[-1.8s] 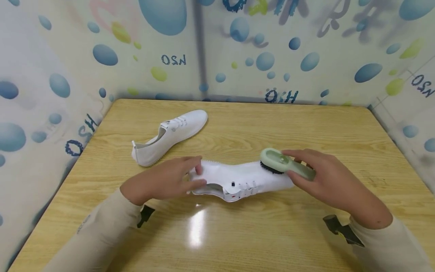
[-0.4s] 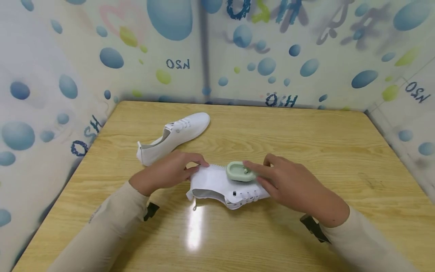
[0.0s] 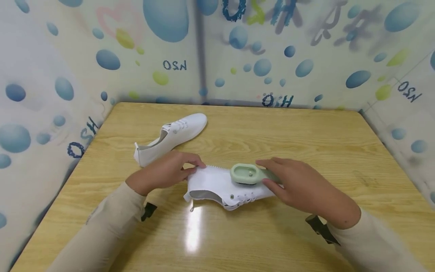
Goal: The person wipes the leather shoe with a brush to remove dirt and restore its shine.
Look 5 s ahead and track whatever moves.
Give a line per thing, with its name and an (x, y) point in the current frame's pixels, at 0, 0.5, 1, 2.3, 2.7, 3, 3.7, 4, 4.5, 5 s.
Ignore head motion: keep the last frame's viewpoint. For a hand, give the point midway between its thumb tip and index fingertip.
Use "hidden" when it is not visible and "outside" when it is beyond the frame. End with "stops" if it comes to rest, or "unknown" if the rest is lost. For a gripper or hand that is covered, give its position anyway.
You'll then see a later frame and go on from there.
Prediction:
white leather shoe: (235, 189) (231, 194) (231, 194) (231, 190) (231, 197) (232, 193) (239, 174) (246, 165) (256, 149) (276, 138)
pale green shoe brush: (256, 175) (228, 181) (245, 180) (258, 181) (236, 184) (244, 180) (268, 167) (261, 188) (260, 202) (261, 197)
left hand: (197, 171) (197, 172) (196, 172) (196, 172) (196, 172) (196, 171) (202, 164) (205, 156) (221, 143) (245, 129)
right hand: (255, 174) (230, 180) (244, 181) (257, 183) (237, 186) (246, 182) (270, 168) (261, 187) (260, 201) (262, 197)

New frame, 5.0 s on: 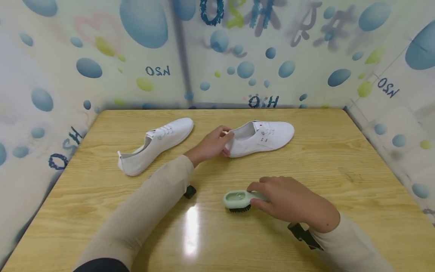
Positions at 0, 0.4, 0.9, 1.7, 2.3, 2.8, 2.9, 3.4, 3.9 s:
white leather shoe: (156, 145) (156, 145) (156, 145) (157, 145) (157, 152) (177, 176) (183, 181) (209, 185) (229, 175)
pale green shoe brush: (245, 199) (246, 199) (248, 194) (248, 196) (247, 195) (243, 197) (240, 200) (232, 199) (224, 190)
left hand: (230, 132) (228, 132) (187, 138) (134, 166) (130, 173) (141, 191) (146, 195) (180, 200) (196, 179)
right hand: (246, 199) (247, 198) (248, 193) (247, 194) (246, 194) (242, 196) (241, 199) (237, 200) (229, 193)

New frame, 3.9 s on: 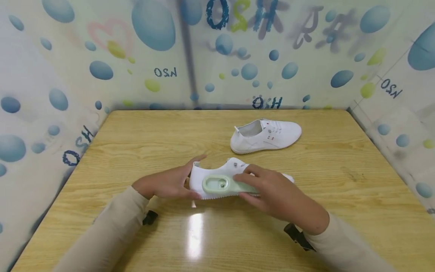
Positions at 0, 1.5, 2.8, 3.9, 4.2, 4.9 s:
pale green shoe brush: (228, 185) (217, 180) (230, 174) (230, 176) (220, 178) (229, 178)
left hand: (201, 175) (204, 185) stops
right hand: (233, 188) (226, 185) (238, 177) (237, 178) (229, 182) (238, 182)

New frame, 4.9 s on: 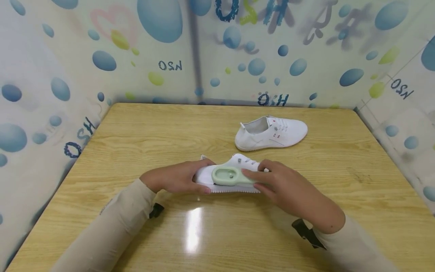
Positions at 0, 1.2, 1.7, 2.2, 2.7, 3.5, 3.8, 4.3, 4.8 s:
white leather shoe: (240, 166) (240, 165) (240, 166) (238, 165) (241, 164) (237, 167) (236, 167) (231, 171) (229, 166)
pale green shoe brush: (236, 176) (242, 176) (228, 178) (248, 175) (236, 175) (244, 172) (243, 173) (257, 174) (247, 176)
right hand: (245, 180) (250, 178) (237, 181) (256, 176) (245, 180) (256, 176) (249, 176) (263, 176) (254, 180)

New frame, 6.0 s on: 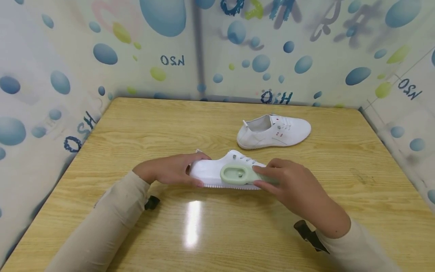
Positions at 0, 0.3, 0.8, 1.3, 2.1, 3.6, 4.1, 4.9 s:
pale green shoe brush: (245, 175) (243, 175) (258, 175) (243, 175) (258, 175) (248, 174) (266, 175) (251, 174)
right hand: (250, 177) (249, 178) (262, 177) (248, 177) (264, 177) (254, 178) (272, 176) (256, 177)

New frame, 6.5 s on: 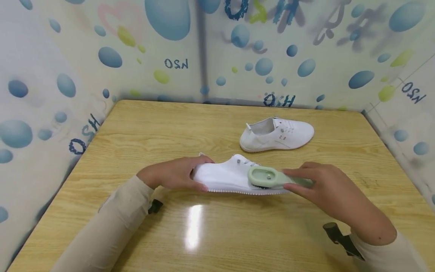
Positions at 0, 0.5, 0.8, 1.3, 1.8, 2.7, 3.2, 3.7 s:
white leather shoe: (239, 176) (231, 176) (231, 176) (234, 183) stops
pale green shoe brush: (275, 178) (273, 186) (274, 182) (284, 195) (276, 176) (279, 184) (273, 181) (281, 196)
left hand: (208, 179) (195, 177) (194, 182) (192, 185) (195, 182) (194, 186) stops
right hand: (280, 181) (276, 185) (276, 185) (288, 200) (275, 180) (275, 184) (269, 181) (276, 194)

